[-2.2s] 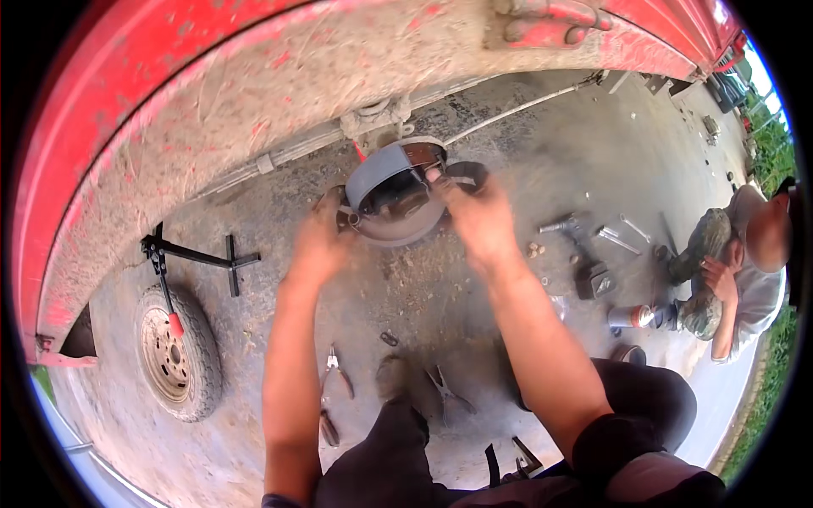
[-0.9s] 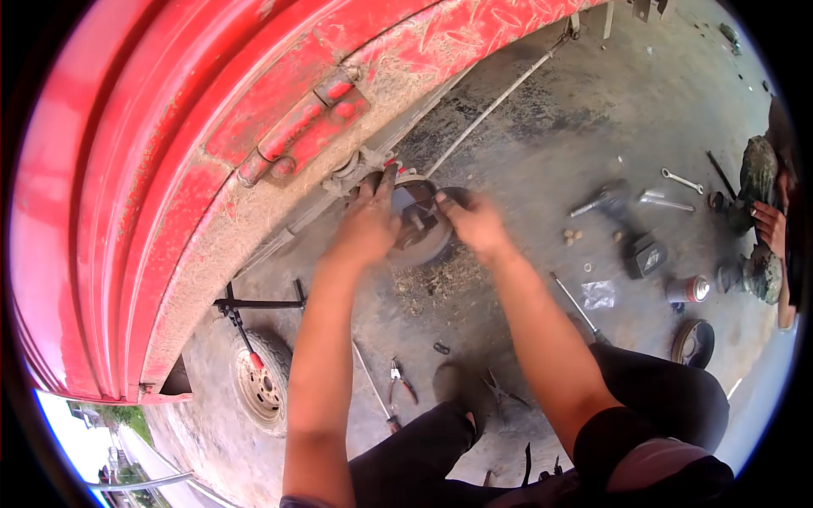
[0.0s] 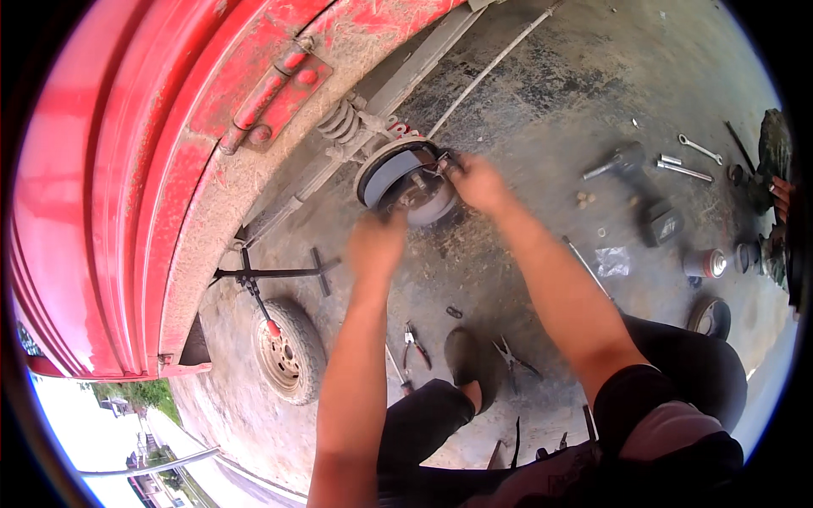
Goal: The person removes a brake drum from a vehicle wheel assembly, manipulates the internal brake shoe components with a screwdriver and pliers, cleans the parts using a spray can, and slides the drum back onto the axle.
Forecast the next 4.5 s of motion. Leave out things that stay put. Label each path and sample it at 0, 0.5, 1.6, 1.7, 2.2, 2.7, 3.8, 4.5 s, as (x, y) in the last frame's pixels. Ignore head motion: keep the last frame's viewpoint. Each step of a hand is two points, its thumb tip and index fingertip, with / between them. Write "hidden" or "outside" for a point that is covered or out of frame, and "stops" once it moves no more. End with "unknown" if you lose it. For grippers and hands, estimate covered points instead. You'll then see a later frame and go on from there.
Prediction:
dark curved brake shoe: (433, 210) (453, 205) (454, 208) (456, 208) (459, 201) (462, 197) (455, 187) (454, 190)
left hand: (403, 207)/(389, 224) (429, 215)/(437, 228) (435, 218)/(432, 226) (434, 219)/(432, 225) (446, 214)/(451, 225) (450, 207)/(446, 203) (451, 202)/(442, 197) (444, 201)/(436, 198)
right hand: (447, 163)/(450, 158) (450, 166)/(458, 162) (451, 170)/(458, 167) (451, 169)/(458, 166) (455, 167)/(454, 156) (470, 173)/(460, 148) (473, 175)/(458, 144) (465, 178)/(464, 146)

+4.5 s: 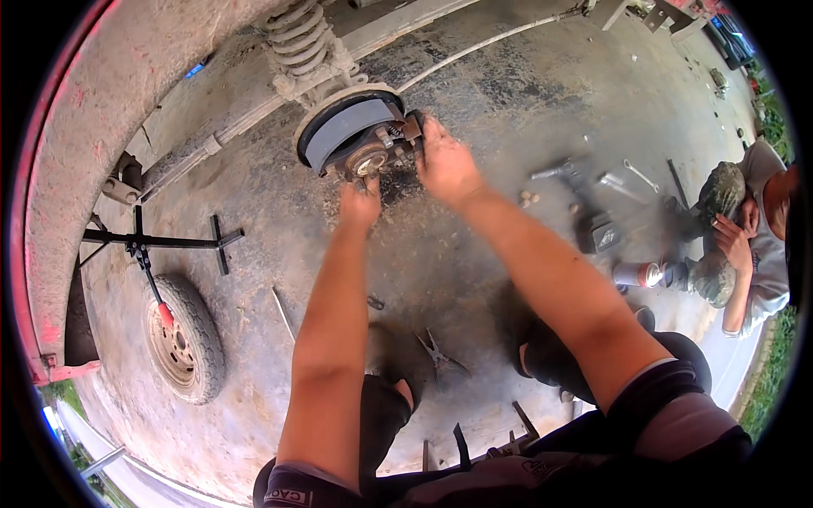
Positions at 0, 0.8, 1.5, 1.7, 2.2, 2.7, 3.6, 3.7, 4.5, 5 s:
curved brake shoe with grey lining: (344, 126) (355, 124) (350, 124) (354, 123) stops
dark curved brake shoe: (398, 165) (403, 185) (409, 184) (409, 179) (413, 172) (401, 169) (412, 160) (410, 162) (405, 164) (399, 156)
left hand: (380, 176)/(369, 172) (379, 198)/(387, 191) (399, 199)/(389, 193) (397, 195)/(387, 188) (406, 191)/(395, 181) (397, 182)/(399, 173) (362, 176)/(369, 163) (360, 178)/(367, 167) (367, 176)/(367, 170) (374, 177)/(368, 176)
right hand: (422, 152)/(429, 118) (420, 150)/(433, 141) (410, 148)/(420, 144) (411, 146)/(420, 141) (418, 143)/(423, 133) (419, 141)/(434, 132) (427, 151)/(417, 140) (426, 158)/(415, 140) (402, 131)/(414, 155) (383, 201)/(382, 207)

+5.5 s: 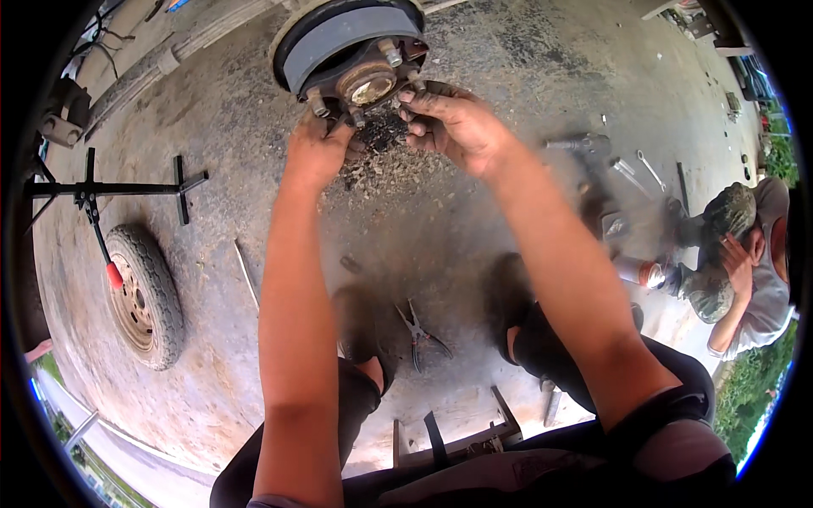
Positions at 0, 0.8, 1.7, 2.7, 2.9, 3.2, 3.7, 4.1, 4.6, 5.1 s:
left hand: (351, 119)/(344, 117) (292, 130)/(288, 117) (290, 108)/(291, 85) (307, 133)/(306, 117) (323, 122)/(320, 116) (333, 116)/(336, 107) (352, 111)/(355, 108) (352, 112)/(349, 105) (353, 107)/(353, 99) (352, 113)/(346, 110)
right hand: (405, 92)/(404, 101) (414, 63)/(423, 41) (415, 58)/(430, 42) (402, 84)/(410, 93) (398, 77)/(393, 105) (402, 75)/(402, 106) (423, 79)/(417, 95) (422, 78)/(421, 89) (421, 78)/(426, 94) (417, 66)/(408, 97)

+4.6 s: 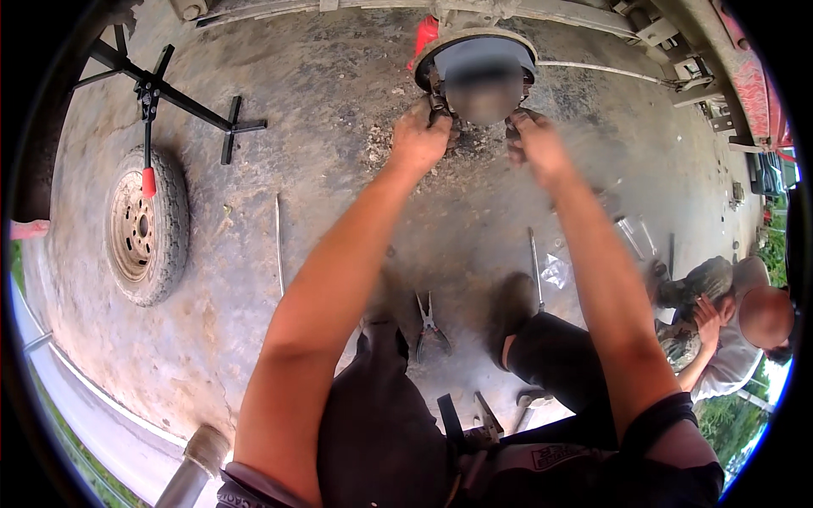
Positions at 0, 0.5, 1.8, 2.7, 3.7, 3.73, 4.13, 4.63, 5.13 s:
dark curved brake shoe: hidden hidden (493, 136) (487, 141) (493, 130) (494, 133) (495, 130) (479, 129) (467, 129)
left hand: (445, 113)/(444, 106) (442, 117)/(432, 113) (467, 98)/(461, 118) (449, 127)/(453, 127) (452, 115)/(443, 104) (453, 115)/(443, 104) (447, 121)/(441, 115) (444, 125)/(439, 118) (438, 123)/(431, 119)
right hand: (510, 111)/(508, 124) (517, 103)/(496, 122) (528, 92)/(478, 123) (544, 101)/(478, 120) (535, 100)/(495, 105) (534, 102)/(494, 105) (531, 101)/(493, 105) (490, 114)/(479, 105) (482, 111)/(468, 106)

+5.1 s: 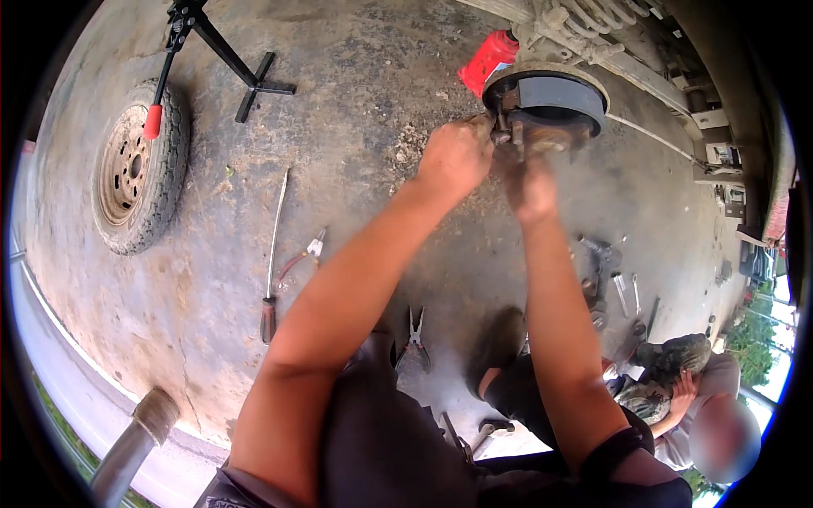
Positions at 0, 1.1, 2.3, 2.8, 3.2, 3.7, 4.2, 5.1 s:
heavy hammer with dark handle: hidden hidden hidden (547, 289) (481, 173) (467, 180) (485, 168) (478, 167)
left hand: (488, 140)/(481, 134) (495, 135)/(476, 98) (248, 495)/(241, 465) (441, 491)/(457, 470) outside/(429, 488) outside/(414, 487) outside/(419, 486) (294, 303)/(294, 279)
right hand: (529, 141)/(516, 130) (608, 206)/(613, 176) (519, 338)/(527, 311) (553, 310)/(568, 279) (511, 211)/(517, 178) (503, 214)/(509, 179) (508, 201)/(519, 173) (500, 202)/(512, 171)

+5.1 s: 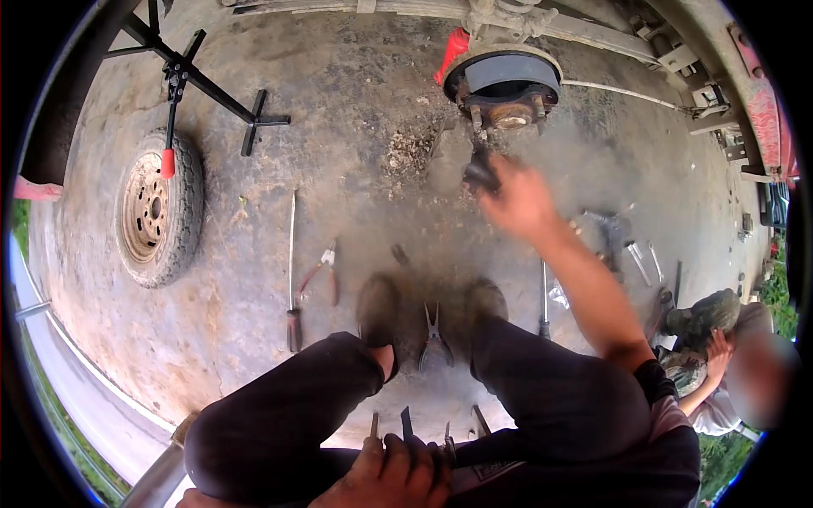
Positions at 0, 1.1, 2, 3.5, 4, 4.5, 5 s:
heavy hammer with dark handle: (453, 160) (544, 151) (547, 163) (490, 243) (505, 211) (513, 144) (507, 136)
left hand: (305, 307)/(303, 287) (417, 119)/(409, 86) (412, 106)/(410, 85) (434, 97)/(441, 52) (447, 122)/(436, 93) (460, 118)/(449, 91) (458, 116)/(449, 90)
right hand: (480, 187)/(487, 156) (559, 176)/(565, 162) (558, 176)/(564, 166) (497, 268)/(500, 248) (539, 224)/(542, 188) (540, 178)/(544, 142) (538, 168)/(543, 135)

